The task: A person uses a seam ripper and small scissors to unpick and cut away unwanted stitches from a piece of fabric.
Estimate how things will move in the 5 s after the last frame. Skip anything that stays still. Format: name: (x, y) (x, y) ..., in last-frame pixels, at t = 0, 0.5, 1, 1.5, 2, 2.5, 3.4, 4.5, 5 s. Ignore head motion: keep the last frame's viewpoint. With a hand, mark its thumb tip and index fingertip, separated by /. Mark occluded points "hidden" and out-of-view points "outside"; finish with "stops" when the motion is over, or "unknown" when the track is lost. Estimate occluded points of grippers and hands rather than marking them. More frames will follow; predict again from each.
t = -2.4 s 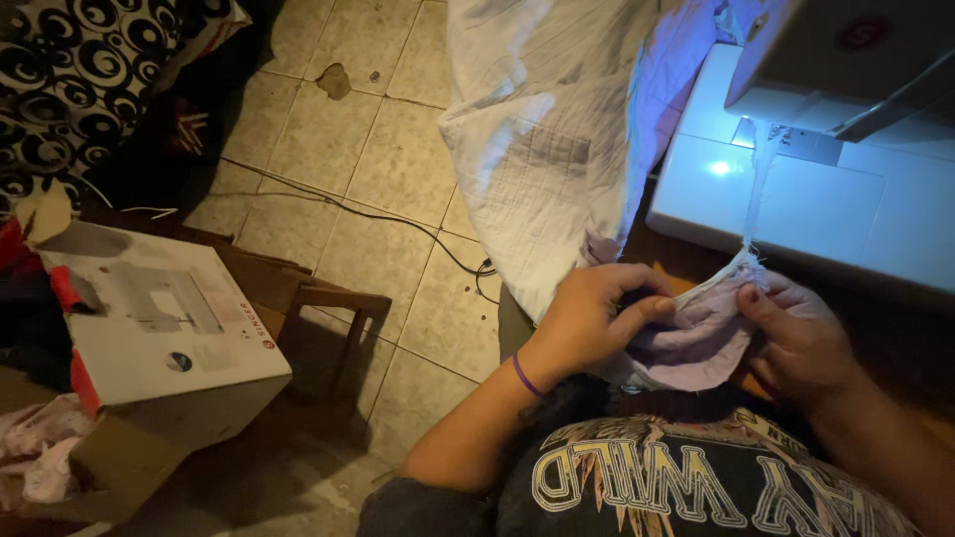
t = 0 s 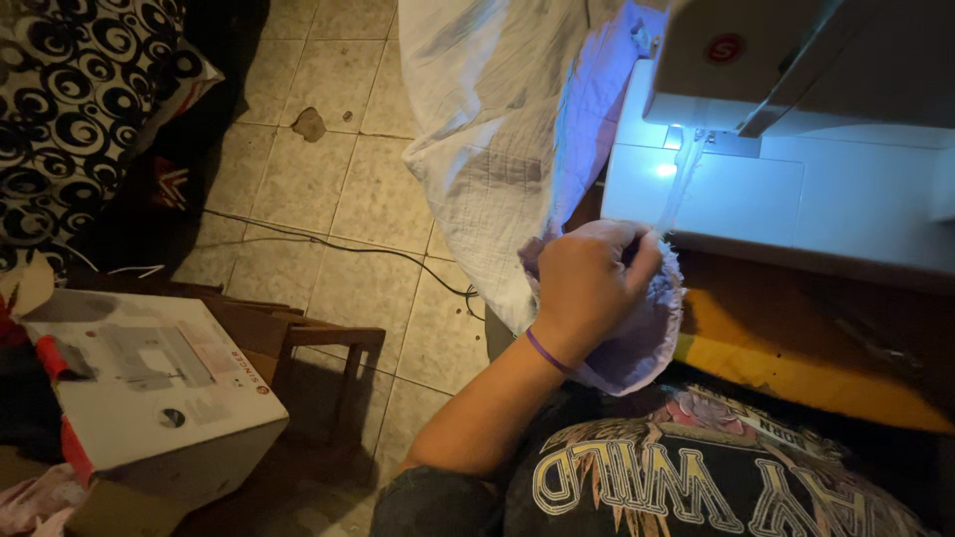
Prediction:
lilac quilted fabric with white trim: (642, 336) (649, 334) (654, 326) (668, 323) (679, 323) (682, 326) (685, 329) (671, 329) (665, 328)
metal scissors: hidden (804, 402) (783, 384) (780, 377) (782, 375) (792, 371) (793, 374) (819, 334) (805, 343)
left hand: (659, 234)/(651, 242) (667, 246)/(671, 250) (684, 257)/(681, 242) (700, 249)/(698, 236) (708, 249)/(705, 233) (710, 249)/(705, 233) (711, 255)/(704, 232) (695, 251)/(690, 237) (722, 257)/(669, 264)

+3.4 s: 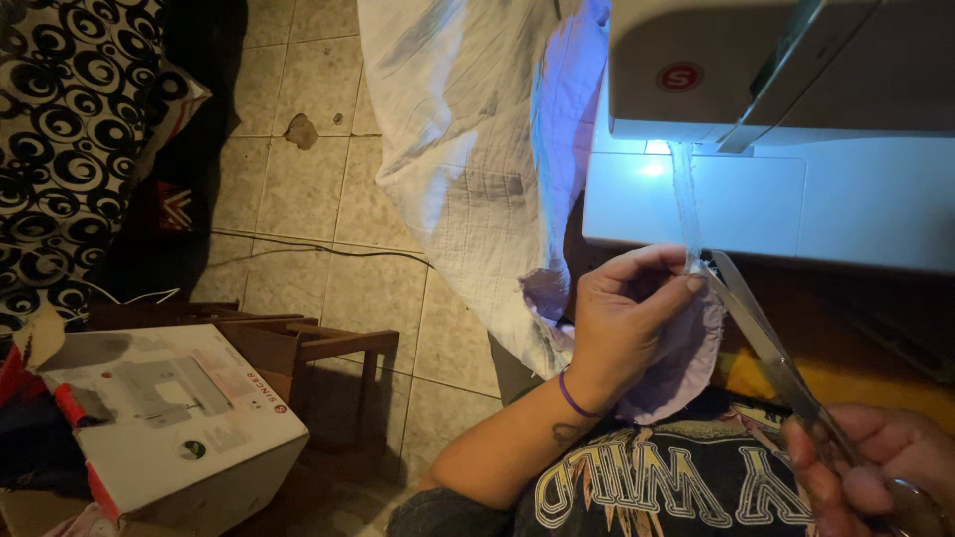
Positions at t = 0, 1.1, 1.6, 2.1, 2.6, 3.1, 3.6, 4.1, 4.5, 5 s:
lilac quilted fabric with white trim: (675, 362) (660, 363) (646, 377) (606, 375) (599, 366) (589, 362) (595, 366) (586, 363) (603, 364) (598, 314)
metal scissors: (801, 397) (828, 350) (811, 368) (816, 365) (774, 337) (751, 334) (629, 321) stops
left hand: (698, 279)/(689, 253) (679, 278)/(674, 259) (703, 295)/(646, 305) (626, 271)/(633, 269) (631, 259)/(640, 264) (619, 260)/(632, 263) (624, 266)/(629, 275) (616, 263)/(605, 275) (622, 260)/(616, 281) (650, 375)/(636, 364)
right hand: (862, 494)/(794, 463) (837, 441)/(801, 386) (764, 428)/(788, 369) (867, 438)/(891, 402) (832, 380)/(831, 368) (812, 375)/(819, 369) (684, 319)/(657, 247) (635, 250)/(624, 231) (626, 243)/(623, 234) (652, 214)/(637, 209)

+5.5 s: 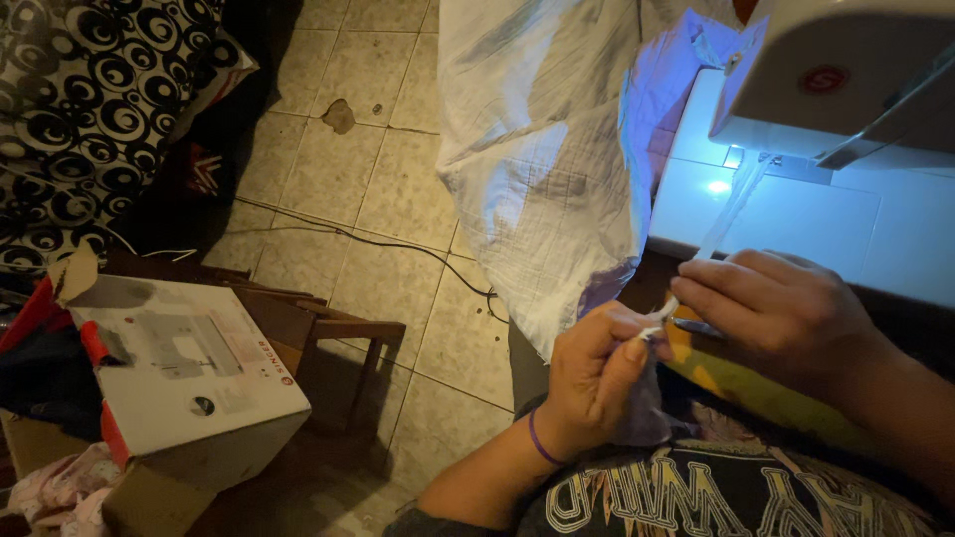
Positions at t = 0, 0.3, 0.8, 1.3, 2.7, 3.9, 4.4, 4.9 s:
lilac quilted fabric with white trim: (642, 403) (637, 400) (623, 338) (632, 342) (716, 377) (717, 391) (733, 400) (738, 408)
left hand: (639, 342)/(661, 350) (624, 351)/(637, 359) (694, 416)/(669, 412) (716, 420)/(681, 409) (757, 271)/(753, 275) (636, 391)/(616, 375) (673, 363)/(670, 348) (701, 357)/(692, 358)
right hand: (683, 322)/(681, 283) (680, 325)/(683, 288) (671, 284)/(669, 283) (692, 305)/(682, 284) (760, 266)/(755, 263) (810, 353)/(822, 353) (825, 362)/(834, 355) (827, 363)/(814, 338)

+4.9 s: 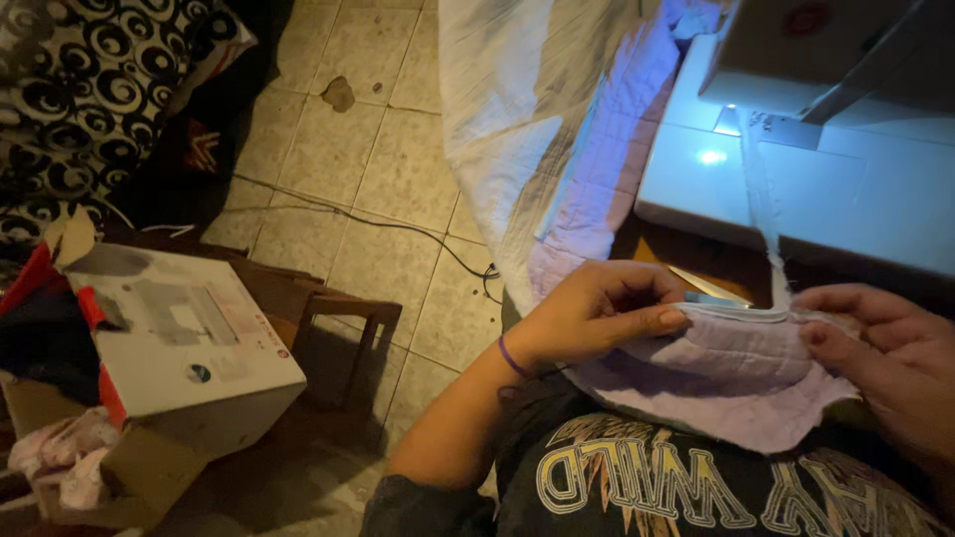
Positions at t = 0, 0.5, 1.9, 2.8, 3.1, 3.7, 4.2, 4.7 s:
lilac quilted fabric with white trim: (716, 373) (724, 373) (699, 394) (718, 380) (710, 381) (682, 363) (671, 330) (684, 354)
left hand: (680, 319)/(673, 321) (773, 289)/(776, 299) (758, 206)/(750, 231) (725, 243)/(756, 260) (725, 298)/(743, 306) (667, 274)/(674, 291) (611, 196)/(624, 214) (636, 270)/(643, 246)
right hand: (806, 333)/(796, 310) (782, 341)/(766, 321) (731, 344)/(772, 384) (776, 382)/(825, 411) (751, 374)/(770, 355) (707, 349)/(724, 362) (735, 385)/(753, 390) (771, 416)/(774, 410)

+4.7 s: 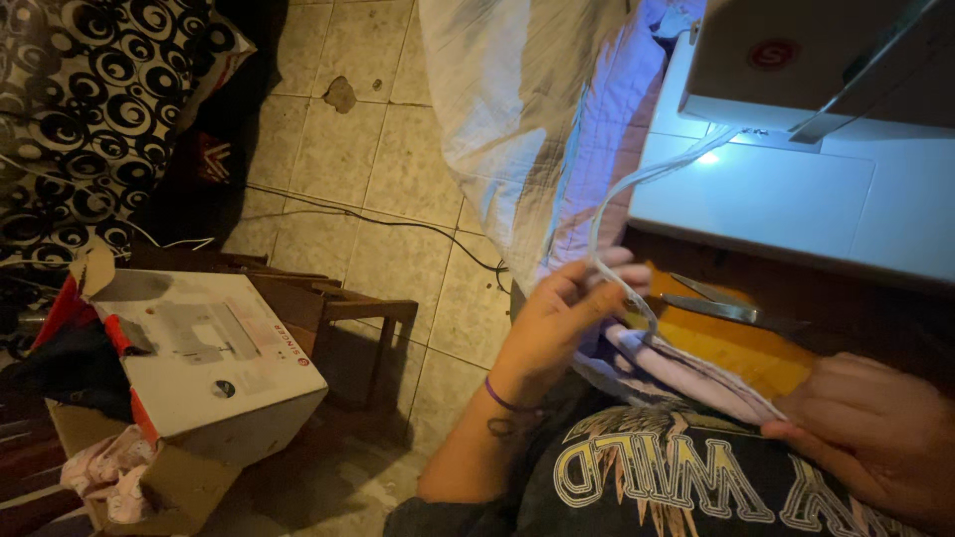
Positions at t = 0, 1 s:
lilac quilted fabric with white trim: (679, 373) (600, 301)
left hand: (624, 290)/(634, 260) (712, 383)/(712, 361)
right hand: (771, 436)/(775, 427) (787, 350)/(790, 317)

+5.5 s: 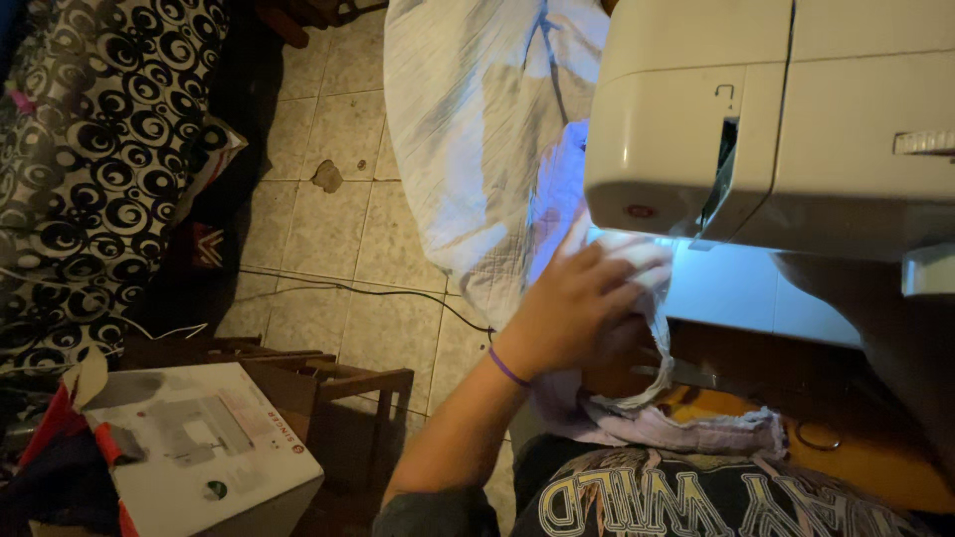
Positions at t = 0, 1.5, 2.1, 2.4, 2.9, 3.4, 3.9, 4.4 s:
lilac quilted fabric with white trim: (589, 395) (580, 399) (572, 411) (584, 413) (580, 402) (578, 406) (569, 403) (570, 394)
left hand: (648, 317)/(666, 282) (639, 299)/(645, 290) (660, 286)/(654, 279) (662, 289)/(652, 285) (663, 295)/(662, 270) (658, 305)/(656, 287) (644, 332)/(664, 318) (660, 263)/(626, 235)

